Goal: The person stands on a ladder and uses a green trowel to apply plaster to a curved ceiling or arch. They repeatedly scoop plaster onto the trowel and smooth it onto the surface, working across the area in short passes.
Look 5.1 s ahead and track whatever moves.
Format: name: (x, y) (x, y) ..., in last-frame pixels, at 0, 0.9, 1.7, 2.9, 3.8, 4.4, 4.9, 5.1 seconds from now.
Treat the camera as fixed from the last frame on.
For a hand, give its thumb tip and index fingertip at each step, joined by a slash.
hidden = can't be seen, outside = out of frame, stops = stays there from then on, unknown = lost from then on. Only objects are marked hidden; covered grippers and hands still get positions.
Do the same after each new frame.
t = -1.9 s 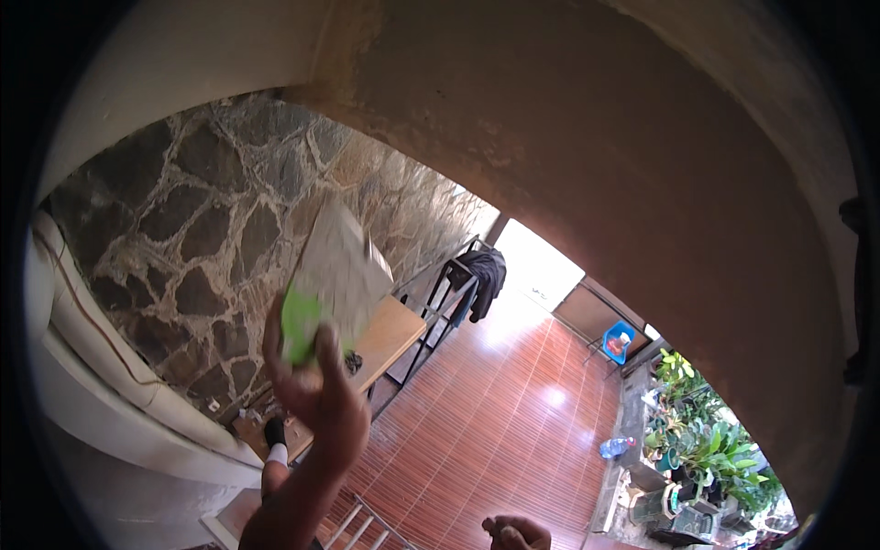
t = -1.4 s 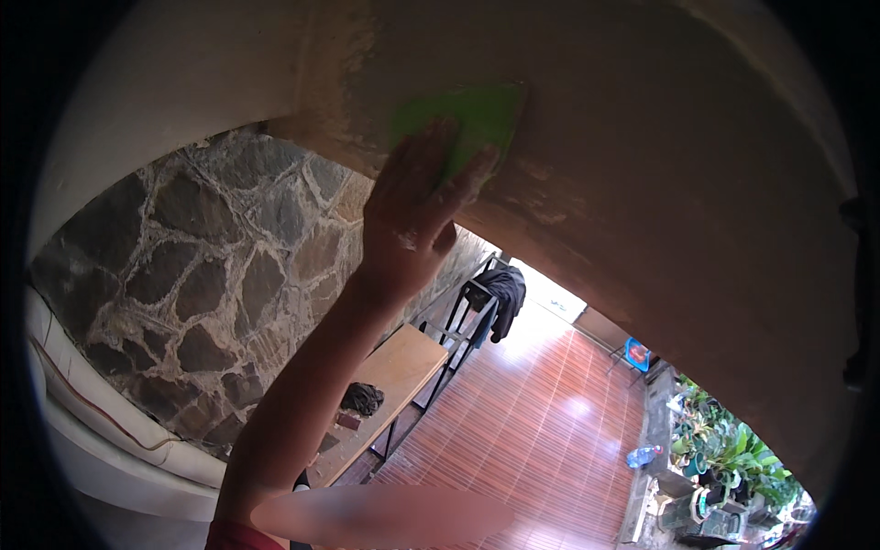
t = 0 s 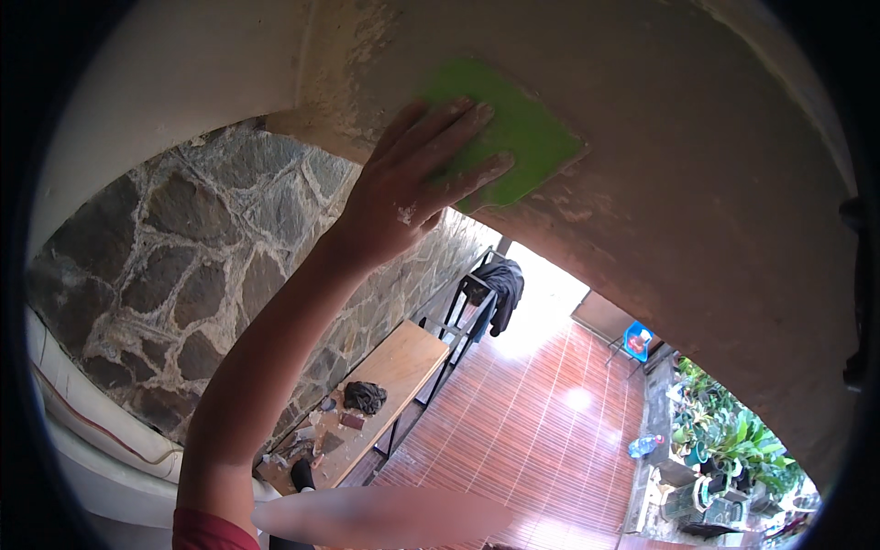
green plastic trowel: (498, 135) (382, 179) (490, 142) (552, 10) outside (355, 55) (372, 200) (406, 99)
left hand: (452, 186)/(494, 169) (366, 203)/(403, 180) (452, 209)/(494, 157) (479, 65)/(548, 3) (446, 27)/outside (317, 109)/(349, 49) (334, 232)/(372, 186) (354, 153)/(405, 87)
right hand: (505, 549)/(494, 545) outside outside outside outside outside outside outside

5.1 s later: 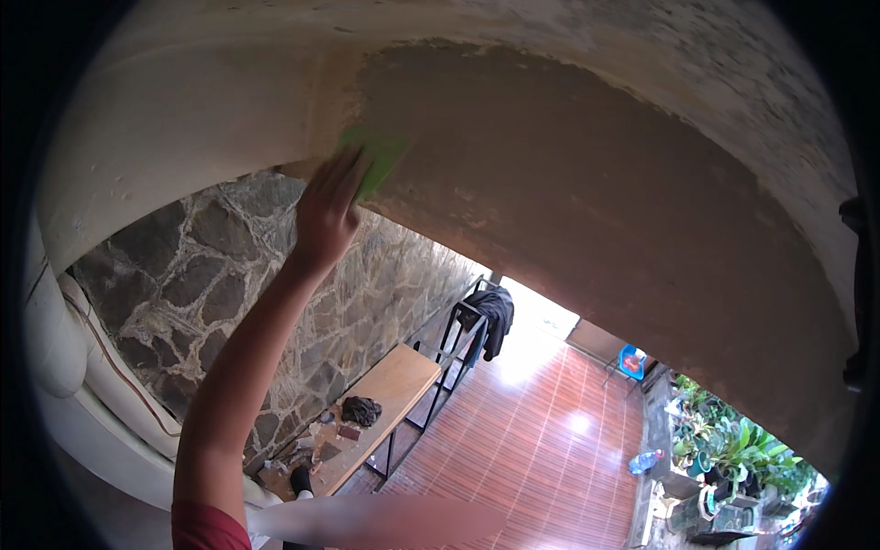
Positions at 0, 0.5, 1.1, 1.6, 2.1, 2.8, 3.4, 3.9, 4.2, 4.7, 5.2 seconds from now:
green plastic trowel: (373, 161) (429, 236) (519, 113) (506, 178) (494, 304) (411, 546) (416, 534) (390, 502) (343, 462) (318, 452) (328, 462)
small plaster-covered scraper: hidden hidden hidden hidden hidden outside outside (431, 504) (373, 458) (348, 433) (360, 457)
left hand: (344, 195)/(370, 155) (411, 275)/(434, 234) (516, 152)/(525, 112) (479, 217)/(513, 169) (478, 340)/(497, 308) outside/(401, 539) (400, 545)/(403, 533) (375, 507)/(379, 496) (327, 468)/(331, 456) (296, 454)/(304, 443) (303, 467)/(310, 452)
right hand: outside outside outside outside outside outside (489, 542)/(476, 549) (438, 511)/(426, 493) (380, 456)/(366, 440) (351, 439)/(339, 423) (366, 458)/(356, 451)

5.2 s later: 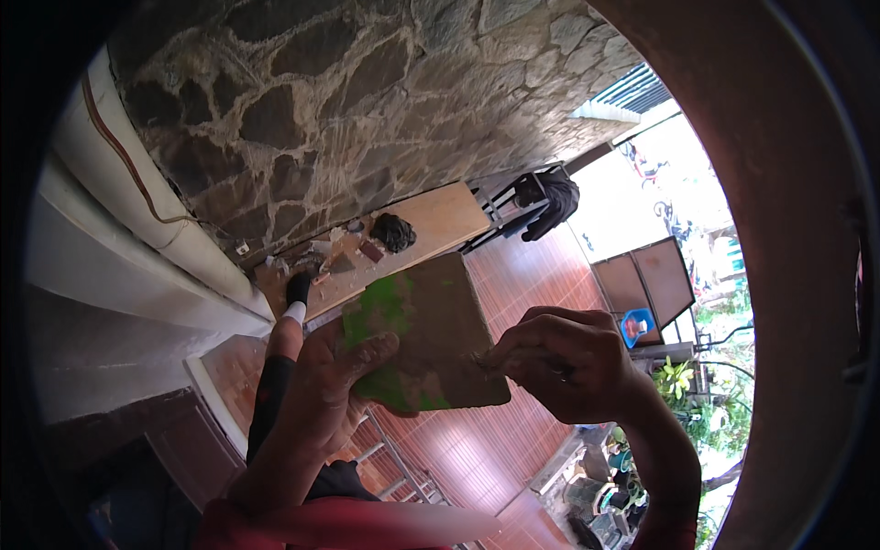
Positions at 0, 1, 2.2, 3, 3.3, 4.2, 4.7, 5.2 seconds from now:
green plastic trowel: (422, 338) (443, 388) outside outside outside (755, 40) hidden hidden
small plaster-covered scraper: (503, 362) (507, 385) (490, 422) hidden hidden hidden hidden hidden
left hand: (382, 338)/(392, 308) (405, 388)/(416, 348) outside outside (684, 41)/(677, 25) (736, 73)/(740, 52) outside unknown
right hand: (511, 365)/(501, 350) (525, 394)/(526, 382) (495, 413)/(483, 405) (501, 450)/(487, 445) (496, 459)/(483, 451) stops

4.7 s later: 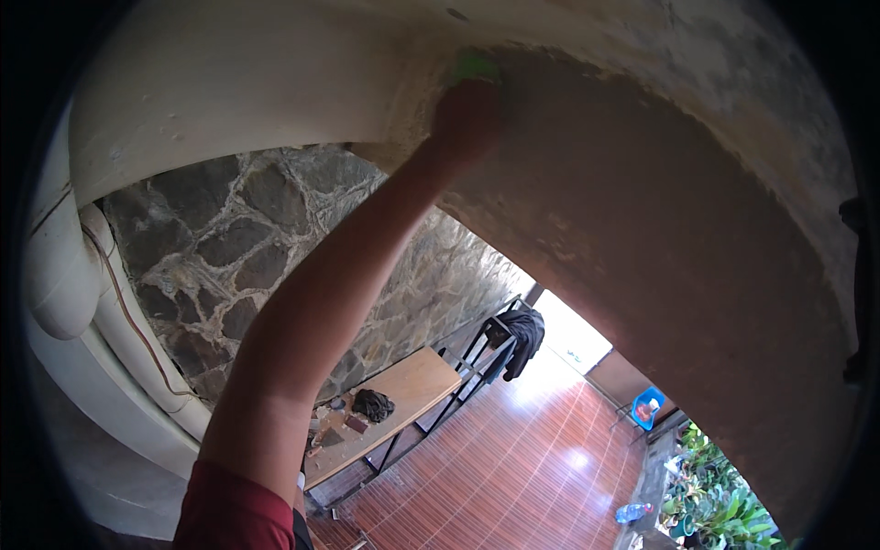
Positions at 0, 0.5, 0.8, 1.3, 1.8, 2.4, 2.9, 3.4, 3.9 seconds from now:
green plastic trowel: (472, 71) (435, 76) (490, 126) (432, 159) (409, 310) (478, 256) (402, 243) (475, 143) (449, 75)
left hand: (487, 109)/(481, 104) (441, 109)/(434, 76) (484, 176)/(491, 150) (434, 201)/(429, 170) (401, 314)/(405, 300) (469, 244)/(475, 236) (397, 249)/(397, 234) (490, 188)/(484, 168) (460, 101)/(453, 94)

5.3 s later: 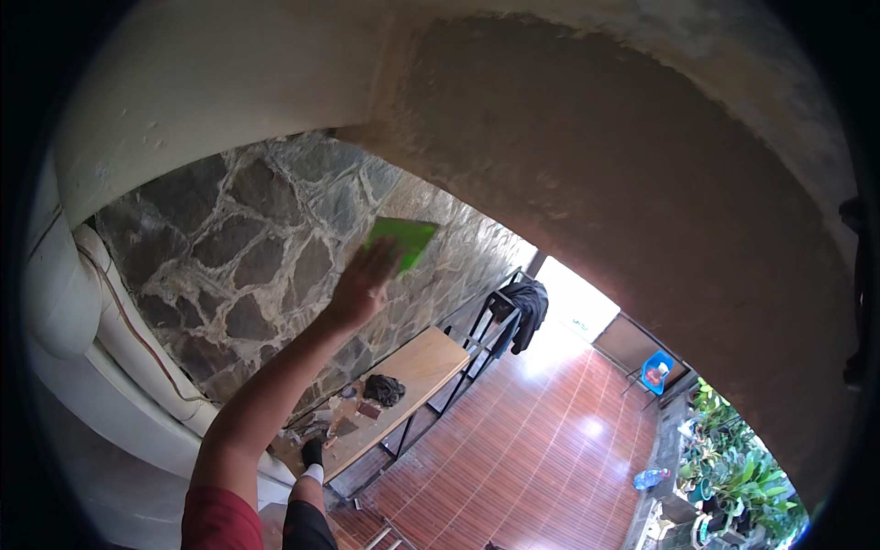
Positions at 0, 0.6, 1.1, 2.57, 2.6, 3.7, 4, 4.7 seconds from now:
green plastic trowel: (399, 245) (399, 183) (347, 391) (406, 139) (414, 125) (488, 195) (436, 212) (424, 156)
left hand: (383, 270)/(404, 237) (376, 211)/(400, 183) (341, 405)/(332, 391) (409, 159)/(399, 134) (426, 149)/(412, 132) (458, 243)/(493, 213) (420, 241)/(448, 217) (408, 191)/(436, 160)
right hand: outside/(491, 549) outside (488, 544)/(484, 544) outside outside outside outside outside

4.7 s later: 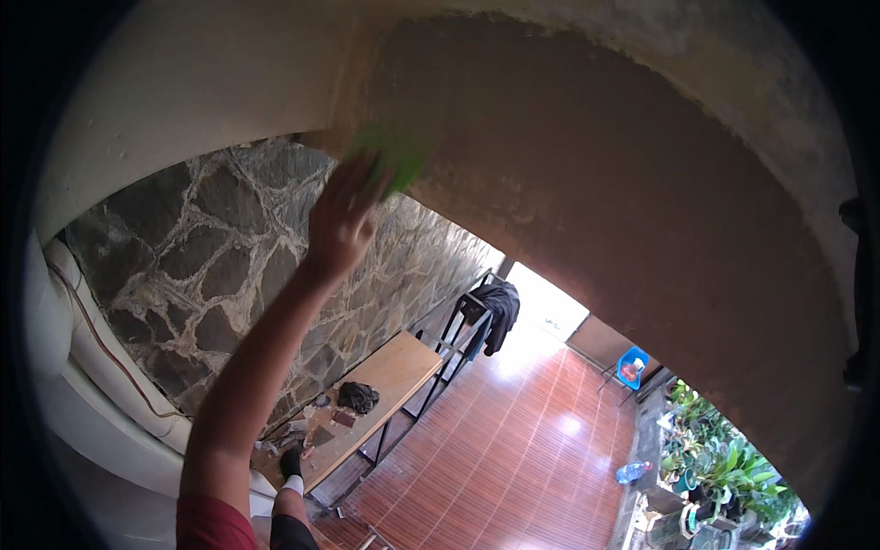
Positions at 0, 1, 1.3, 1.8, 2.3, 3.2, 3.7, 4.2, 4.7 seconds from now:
green plastic trowel: (386, 161) (525, 113) (387, 234) (429, 152) (345, 197) (394, 476) (393, 527) (363, 489) (352, 468)
left hand: (371, 197)/(398, 165) (485, 176)/(526, 145) (364, 259)/(396, 232) (393, 199)/(426, 169) (319, 231)/(337, 200) (372, 486)/(372, 470) (369, 537)/(375, 521) (346, 496)/(346, 490) (351, 480)/(340, 467)
right hand: outside outside outside outside outside outside/(495, 538) outside/(512, 549) (732, 417)/(744, 394) (765, 373)/(773, 344)

